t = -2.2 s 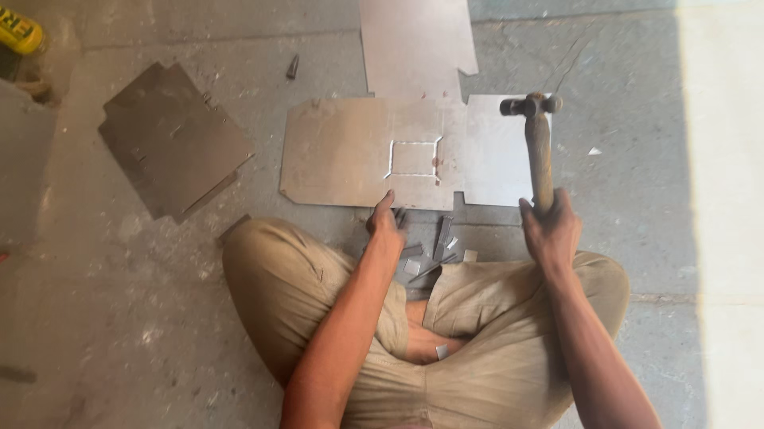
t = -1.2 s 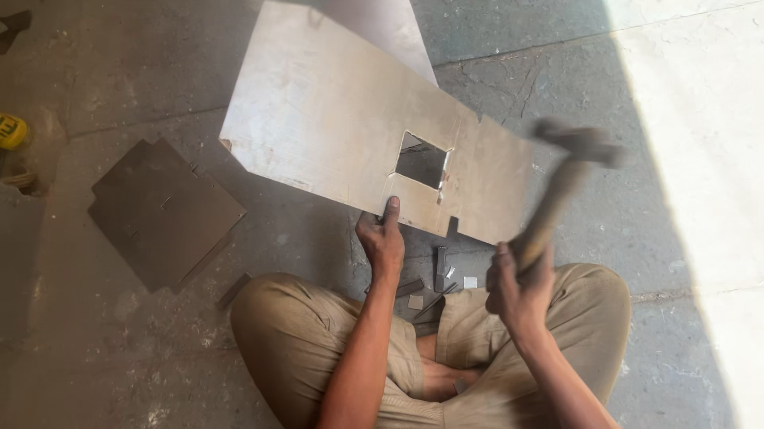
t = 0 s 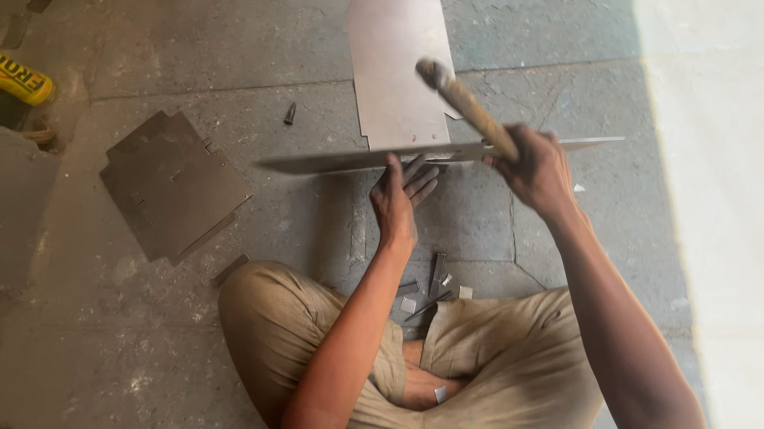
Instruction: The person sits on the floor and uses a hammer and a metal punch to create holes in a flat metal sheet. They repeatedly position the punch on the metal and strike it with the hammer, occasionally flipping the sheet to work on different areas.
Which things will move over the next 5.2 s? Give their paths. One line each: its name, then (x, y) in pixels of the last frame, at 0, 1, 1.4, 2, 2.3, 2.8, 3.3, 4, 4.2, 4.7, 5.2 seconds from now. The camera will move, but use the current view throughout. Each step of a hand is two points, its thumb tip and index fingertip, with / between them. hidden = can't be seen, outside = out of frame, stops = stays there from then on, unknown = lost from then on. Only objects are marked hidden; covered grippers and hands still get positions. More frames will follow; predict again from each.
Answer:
metal sheet with square cutout: (436, 155) (419, 127) (421, 131) (414, 166) (432, 205) (436, 222) (465, 184) stops
ball-peen hammer with wooden handle: (473, 112) (476, 41) (473, 37) (485, 102) (496, 188) (526, 198) (523, 198) (456, 190) (466, 185) (518, 172) (628, 142)
thick flat steel chisel: (437, 272) (437, 272) (437, 272) (437, 272) (437, 272) (437, 272) (437, 272) (380, 177) (395, 149) (435, 158) (440, 156)
small square metal cutout piece: hidden (396, 155) (261, 231) hidden hidden hidden hidden hidden hidden hidden hidden
left hand: (392, 162)/(406, 158) (394, 177)/(388, 169) (252, 190)/(244, 183) (362, 190)/(360, 141) (383, 221)/(385, 213) (401, 253)/(412, 231) (421, 225)/(421, 215) (390, 183)/(380, 181) (407, 154)/(396, 151) (444, 160)/(434, 155) (448, 161)/(438, 156)
right hand: (484, 161)/(500, 134) (470, 95)/(494, 83) (479, 101)/(498, 85) (477, 155)/(506, 149) (503, 234)/(512, 216) (506, 246)/(517, 232) (503, 239)/(517, 235) (469, 226)/(476, 208) (472, 223)/(482, 213) (499, 206)/(512, 207) (550, 184)/(567, 181)

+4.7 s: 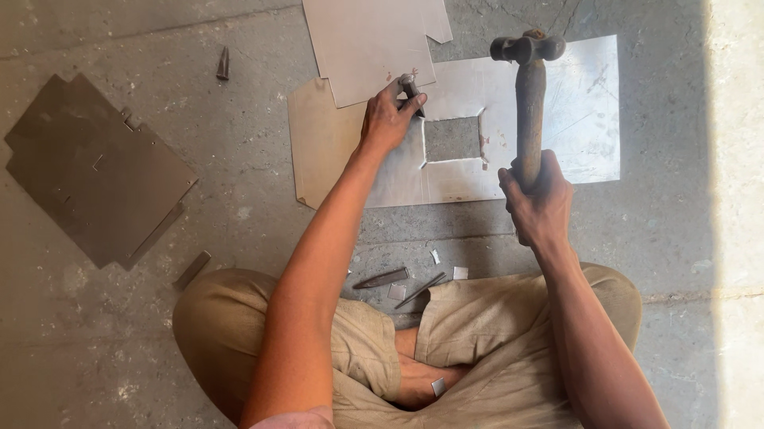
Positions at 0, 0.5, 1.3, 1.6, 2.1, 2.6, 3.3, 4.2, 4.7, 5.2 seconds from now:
metal sheet with square cutout: (451, 131) (451, 131) (451, 131) (451, 131) (451, 131) (451, 131) (454, 133) (437, 190) (413, 203) (396, 194)
ball-peen hammer with wooden handle: (530, 119) (729, 101) (503, 135) (696, 66) (521, 127) (664, 96) (586, 116) outside (590, 161) (497, 159)
thick flat steel chisel: (413, 98) (420, 94) (412, 94) (422, 106) (428, 109) (423, 99) (410, 277) stops
left hand: (426, 95)/(412, 85) (431, 98)/(418, 88) (416, 99)/(408, 86) (423, 109)/(421, 91) (426, 114)/(427, 95) (421, 104)/(423, 91) (440, 213)/(433, 186) (395, 66)/(391, 68) (399, 175)/(387, 126) (385, 217)/(367, 127)
right hand: (503, 171)/(521, 170) (583, 166)/(608, 156) (507, 195)/(525, 190) (602, 148)/(641, 139) (502, 199)/(517, 199) (556, 165)/(601, 151) (544, 164)/(562, 168) (696, 182)/(733, 193) (544, 193)/(572, 189) (498, 195)/(526, 188)

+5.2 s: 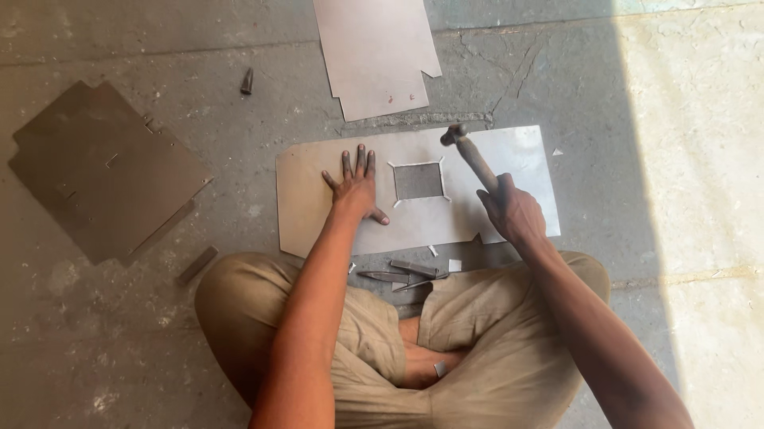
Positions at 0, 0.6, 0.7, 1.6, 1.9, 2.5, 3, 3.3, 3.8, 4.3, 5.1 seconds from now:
ball-peen hammer with wooden handle: (479, 167) (473, 168) (477, 160) (449, 176) (442, 168) (428, 167) (435, 169) (436, 169) (438, 182) (439, 194) (441, 181)
left hand: (384, 223)/(369, 147) (387, 219)/(371, 141) (388, 219)/(373, 141) (392, 218)/(377, 139) (392, 218)/(377, 139) (395, 217)/(378, 138) (394, 214)/(377, 135) (393, 211)/(377, 133) stops
right hand: (481, 194)/(502, 189) (477, 192)/(497, 185) (479, 191)/(499, 185) (456, 198)/(473, 195) (449, 194)/(466, 193) (435, 190)/(454, 189) (444, 197)/(461, 193) (442, 196)/(459, 192) (444, 207)/(461, 203) (449, 215)/(467, 216) (453, 204)/(470, 204)

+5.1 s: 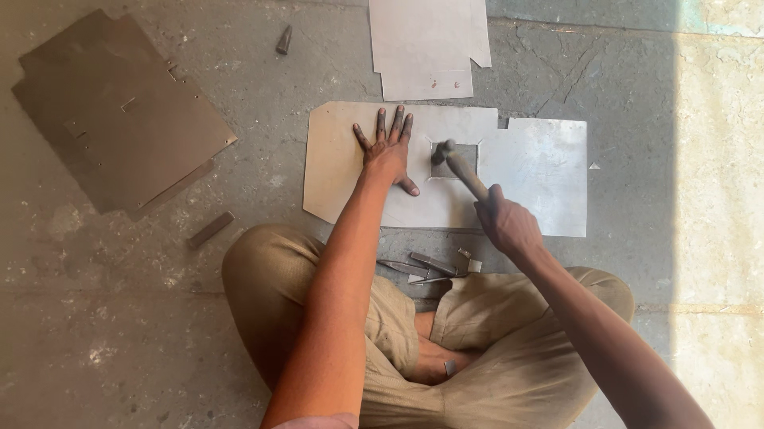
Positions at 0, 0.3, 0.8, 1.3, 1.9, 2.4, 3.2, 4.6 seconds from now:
ball-peen hammer with wooden handle: (469, 180) (478, 190) (529, 195) (507, 188) (490, 182) (494, 168) (475, 166) (501, 204)
left hand: (412, 201)/(407, 115) (408, 199)/(405, 114) (436, 204)/(431, 123) (444, 206)/(437, 125) (444, 213)/(435, 133) (446, 212)/(437, 131) (400, 212)/(384, 133) (400, 212)/(382, 133)
right hand: (478, 205)/(495, 207) (485, 217)/(505, 217) (524, 214)/(538, 210) (515, 210)/(533, 209) (500, 201)/(518, 202) (500, 188)/(520, 189) (482, 189)/(502, 192) (516, 225)/(534, 224)

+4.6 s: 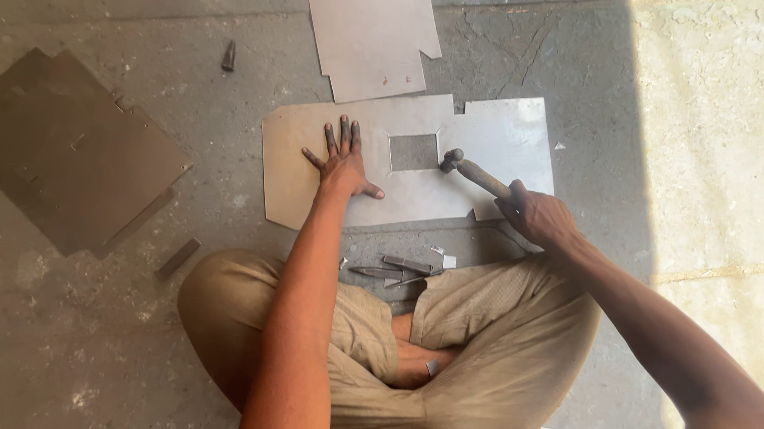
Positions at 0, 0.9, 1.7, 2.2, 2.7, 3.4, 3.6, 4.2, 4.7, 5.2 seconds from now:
metal sheet with square cutout: (408, 160) (408, 160) (474, 122) (516, 118) (476, 41) (461, 90) (464, 93) stops
ball-peen hammer with wooden handle: (486, 181) (429, 180) (453, 272) (449, 300) (449, 300) (449, 300) (450, 301) (554, 169) (520, 182) (558, 140)
thin metal punch: (407, 282) (407, 282) (407, 282) (407, 282) (407, 282) (407, 282) (407, 282) hidden hidden (385, 145)
left hand: (380, 201)/(353, 120) (350, 182)/(333, 131) (353, 122)/(345, 118) (436, 147)/(420, 179) (359, 57)/(377, 54) (342, 136)/(337, 141) (341, 144)/(337, 149) (400, 235)/(400, 234) (403, 247)/(403, 239) (393, 151)/(385, 156)
right hand: (500, 203)/(519, 200) (440, 206)/(457, 202) (453, 277)/(462, 262) (505, 248)/(521, 244) (520, 244)/(522, 238) (414, 203)/(412, 191) (411, 248)/(427, 240) (526, 186)/(564, 154) (483, 197)/(493, 191) (523, 186)/(541, 176)

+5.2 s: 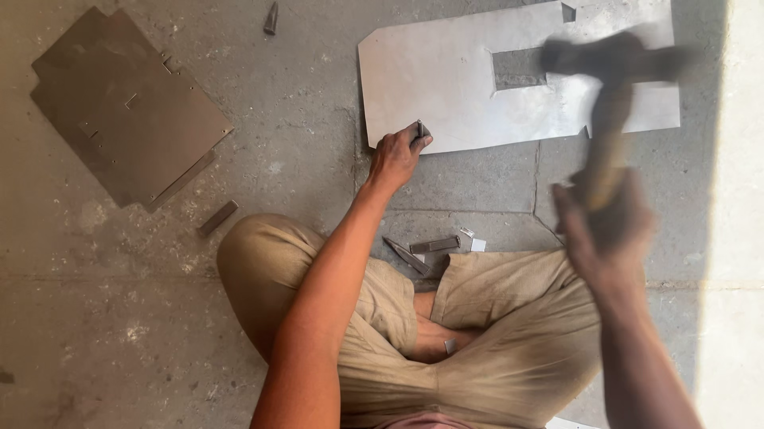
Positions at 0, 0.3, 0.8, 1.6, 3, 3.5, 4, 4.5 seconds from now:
metal sheet with square cutout: (518, 76) (518, 76) (518, 76) (528, 72) (504, 65) (456, 52) (402, 75) (387, 75)
ball-peen hammer with wooden handle: (606, 137) (675, 187) (487, 151) (472, 255) (465, 154) (490, 235) stops
thin metal punch: (420, 131) (413, 135) (416, 138) (461, 153) (359, 123) (302, 62) (362, 117) (373, 143)
left hand: (429, 137)/(420, 141) (427, 141)/(420, 139) (425, 142)/(420, 138) (455, 149)/(455, 151) (383, 126)/(372, 142) (324, 69)/(311, 78) (371, 120)/(357, 130) (378, 140)/(392, 148)
right hand: (560, 184)/(583, 174) (546, 173)/(558, 173) (491, 193)/(506, 190) (454, 259)/(468, 250) (467, 183)/(483, 193) (578, 144)/(554, 161) (551, 137)/(551, 138) (535, 127)/(538, 124)

